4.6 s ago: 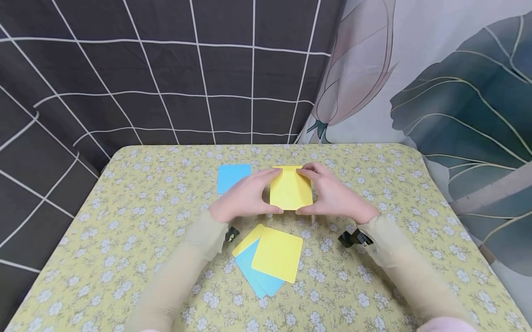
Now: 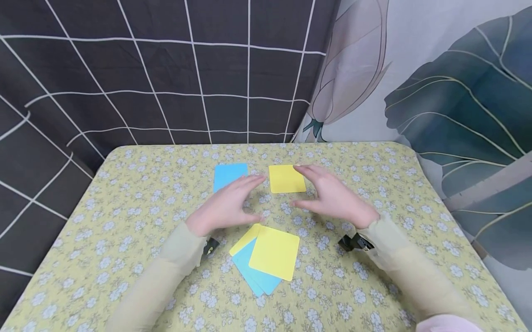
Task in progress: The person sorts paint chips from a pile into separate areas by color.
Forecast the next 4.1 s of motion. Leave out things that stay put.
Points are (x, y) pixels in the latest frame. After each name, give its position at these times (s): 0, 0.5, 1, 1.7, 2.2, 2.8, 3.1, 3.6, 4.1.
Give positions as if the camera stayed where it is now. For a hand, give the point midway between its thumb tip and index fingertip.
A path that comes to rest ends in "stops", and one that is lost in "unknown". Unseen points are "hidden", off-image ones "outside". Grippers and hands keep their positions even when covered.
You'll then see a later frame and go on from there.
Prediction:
yellow paint chip: (274, 253) (274, 253) (274, 253) (274, 253) (275, 254) (276, 253) (276, 250) (276, 239) (277, 232)
left hand: (267, 198) (264, 214) (267, 230) (270, 248) (270, 250) (272, 249) (273, 248) (274, 238) (274, 231)
right hand: (296, 185) (296, 200) (292, 224) (287, 253) (286, 258) (287, 257) (288, 253) (292, 242) (293, 232)

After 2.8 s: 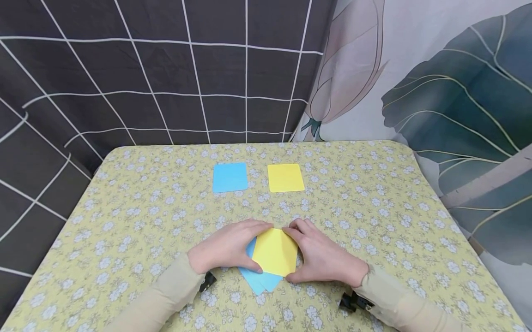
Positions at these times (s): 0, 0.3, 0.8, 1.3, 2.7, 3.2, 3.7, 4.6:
yellow paint chip: (275, 252) (275, 248) (275, 238) (276, 230) (282, 205) (286, 186) (288, 170) (286, 174)
left hand: (271, 248) (272, 247) (273, 237) (273, 230) (279, 206) (282, 185) (286, 169) (285, 174)
right hand: (286, 255) (287, 251) (291, 241) (292, 231) (291, 209) (293, 189) (298, 171) (296, 174)

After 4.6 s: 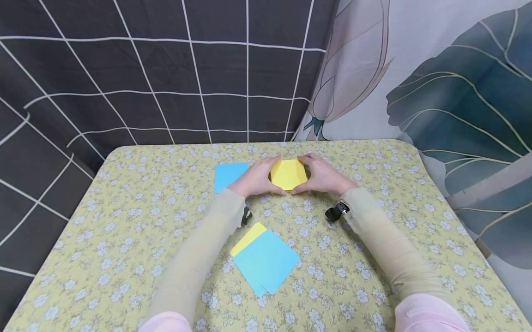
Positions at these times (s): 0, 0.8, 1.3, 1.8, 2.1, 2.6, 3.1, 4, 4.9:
left hand: (287, 174) (286, 177) (286, 176) (283, 174) (280, 177) (273, 185) (270, 195) (265, 216) (268, 258)
right hand: (298, 174) (298, 176) (298, 175) (298, 175) (298, 177) (297, 184) (298, 194) (292, 221) (284, 253)

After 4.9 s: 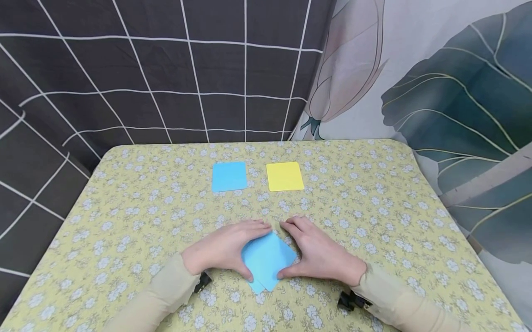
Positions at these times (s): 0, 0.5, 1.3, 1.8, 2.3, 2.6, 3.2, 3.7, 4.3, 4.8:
blue paint chip: (269, 259) (269, 254) (269, 250) (269, 246) (268, 237) (266, 231) (261, 218) (254, 204) (240, 191) (232, 174)
left hand: (266, 255) (268, 248) (269, 247) (268, 243) (266, 236) (262, 231) (256, 218) (249, 204) (236, 190) (227, 173)
right hand: (282, 250) (279, 256) (280, 255) (280, 249) (279, 239) (279, 232) (275, 218) (268, 204) (253, 189) (244, 172)

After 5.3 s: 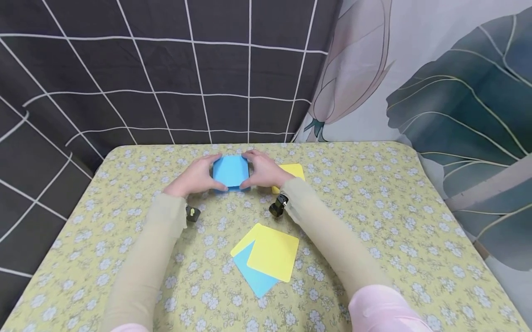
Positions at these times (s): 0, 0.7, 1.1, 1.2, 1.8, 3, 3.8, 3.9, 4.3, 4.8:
left hand: (226, 171) (228, 176) (227, 177) (227, 176) (229, 174) (239, 183) (247, 200) (248, 203) (254, 214) (262, 229)
right hand: (243, 170) (243, 176) (243, 176) (243, 176) (242, 173) (256, 172) (266, 180) (268, 182) (274, 192) (278, 209)

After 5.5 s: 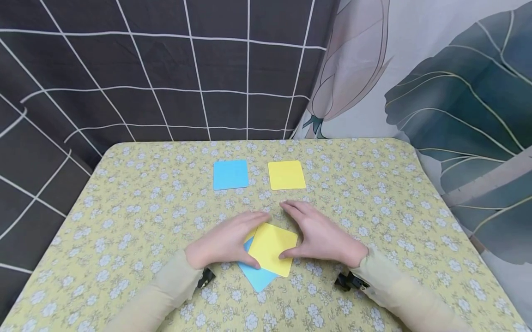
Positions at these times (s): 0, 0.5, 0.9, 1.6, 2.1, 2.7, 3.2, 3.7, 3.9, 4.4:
yellow paint chip: (273, 249) (273, 250) (272, 250) (272, 250) (271, 249) (271, 239) (275, 227) (279, 216) (280, 209) (284, 188)
left hand: (268, 241) (269, 246) (269, 247) (268, 247) (268, 247) (269, 238) (272, 227) (274, 216) (275, 208) (279, 189)
right hand: (283, 230) (283, 245) (282, 256) (282, 254) (282, 251) (281, 243) (288, 230) (293, 219) (294, 211) (294, 191)

